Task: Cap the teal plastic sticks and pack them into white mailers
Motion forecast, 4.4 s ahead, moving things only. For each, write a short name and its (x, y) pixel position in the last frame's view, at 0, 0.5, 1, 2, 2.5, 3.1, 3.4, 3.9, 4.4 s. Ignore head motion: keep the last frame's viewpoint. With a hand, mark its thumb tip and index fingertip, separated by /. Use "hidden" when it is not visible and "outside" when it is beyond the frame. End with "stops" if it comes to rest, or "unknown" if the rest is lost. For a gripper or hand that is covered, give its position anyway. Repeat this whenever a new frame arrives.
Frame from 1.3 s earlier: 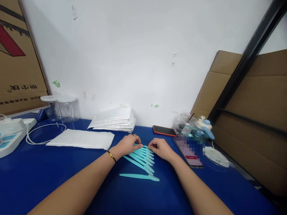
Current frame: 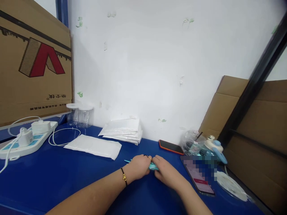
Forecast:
bunch of teal plastic sticks: (151, 165) (148, 147) (145, 154) (166, 147) (173, 151) (186, 130) (172, 131) (162, 138) hidden
white bubble mailer: (95, 146) (95, 146) (95, 146) (93, 148) (110, 139) (139, 183) (136, 180) stops
left hand: (149, 170)/(149, 164) (157, 153)/(157, 149) (156, 158)/(154, 155) (111, 165)/(122, 140) (117, 148)/(123, 133) (138, 164)/(163, 158) (141, 163)/(161, 157) (140, 156)/(160, 158) (135, 152)/(157, 152)
right hand: (159, 171)/(151, 166) (149, 135)/(144, 128) (146, 143)/(142, 134) (157, 148)/(157, 157) (165, 140)/(159, 148) (169, 122)/(152, 129) (155, 129)/(150, 123) (144, 141)/(146, 141) (149, 146)/(148, 128)

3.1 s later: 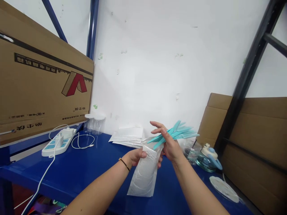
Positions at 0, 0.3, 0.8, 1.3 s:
bunch of teal plastic sticks: (171, 134) (166, 135) (160, 140) hidden
left hand: (145, 154)/(161, 154) (147, 155)/(160, 154) (146, 151)/(159, 155) (143, 148)/(157, 151)
right hand: (163, 129)/(154, 133) (155, 133)/(153, 130) (149, 141)/(149, 142) (152, 145)/(151, 133)

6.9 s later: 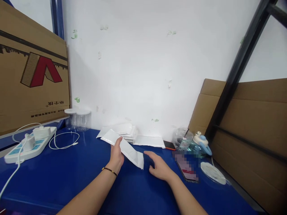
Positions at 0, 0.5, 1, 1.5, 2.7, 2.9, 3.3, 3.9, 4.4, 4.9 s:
white bubble mailer: (124, 148) (127, 143) (113, 123) (90, 152) (92, 149) stops
bunch of teal plastic sticks: hidden (145, 163) (135, 161) (133, 164) (133, 164) (142, 170) (138, 167) stops
left hand: (122, 137)/(119, 136) (125, 131)/(121, 127) (119, 118)/(112, 110) (110, 158)/(111, 142) unknown
right hand: (151, 167)/(144, 153) (141, 164)/(140, 159) (141, 165)/(141, 160) (140, 170)/(138, 163) (148, 159)/(146, 158) (145, 159)/(144, 159) (146, 156)/(147, 156) (152, 160)/(152, 159) (155, 158)/(155, 157) (152, 163)/(153, 162)

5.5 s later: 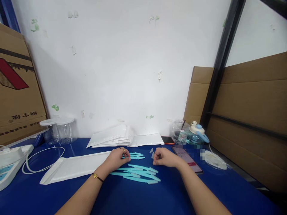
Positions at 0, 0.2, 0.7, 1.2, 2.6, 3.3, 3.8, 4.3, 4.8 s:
left hand: (130, 159)/(129, 158) (134, 167)/(133, 167) (129, 161)/(127, 164) (129, 171)/(127, 170) (123, 158)/(122, 157) (136, 167)/(135, 166) (126, 160)/(126, 155) (131, 169)/(129, 168) (135, 174)/(134, 167)
right hand: (154, 164)/(155, 163) (152, 168)/(153, 167) (153, 162)/(153, 163) (147, 161)/(148, 164) (155, 158)/(156, 159) (156, 173)/(155, 171) (154, 157)/(153, 157) (141, 167)/(143, 170) (151, 154)/(151, 157)

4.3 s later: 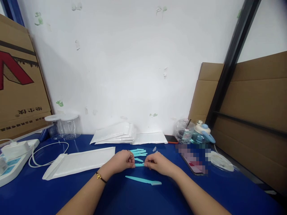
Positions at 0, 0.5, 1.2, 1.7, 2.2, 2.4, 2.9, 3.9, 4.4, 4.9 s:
teal plastic stick: (143, 180) (143, 180) (140, 165) (138, 161) (140, 167) (142, 172) (142, 176) stops
left hand: (134, 166)/(132, 166) (138, 172)/(137, 164) (137, 162)/(136, 166) (133, 159)/(132, 164) (137, 165)/(137, 168) (138, 171)/(138, 172) (129, 160)/(129, 160) (136, 165)/(135, 165) (128, 158)/(128, 159) (134, 162)/(135, 162)
right hand: (145, 165)/(146, 168) (155, 152)/(154, 155) (153, 168)/(153, 168) (154, 164)/(154, 164) (152, 172)/(152, 170) (154, 177)/(154, 175) (152, 159)/(152, 161) (149, 164)/(147, 166) (160, 164)/(158, 164) (155, 163)/(153, 161)

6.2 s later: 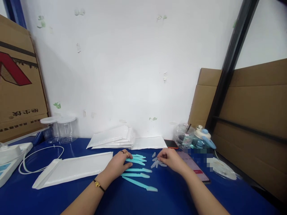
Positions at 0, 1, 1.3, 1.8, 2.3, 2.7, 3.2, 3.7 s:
left hand: (131, 164)/(132, 160) (132, 159)/(133, 161) (133, 160)/(135, 161) (133, 158)/(135, 160) (132, 158)/(134, 159) (134, 162)/(136, 163) (128, 160)/(133, 155) (127, 162)/(128, 159)
right hand: (159, 159)/(157, 160) (155, 157)/(153, 153) (151, 159)/(150, 156) (150, 158)/(150, 159) (151, 157)/(150, 158) (148, 161)/(148, 162) (154, 166)/(148, 166) (152, 163)/(153, 163)

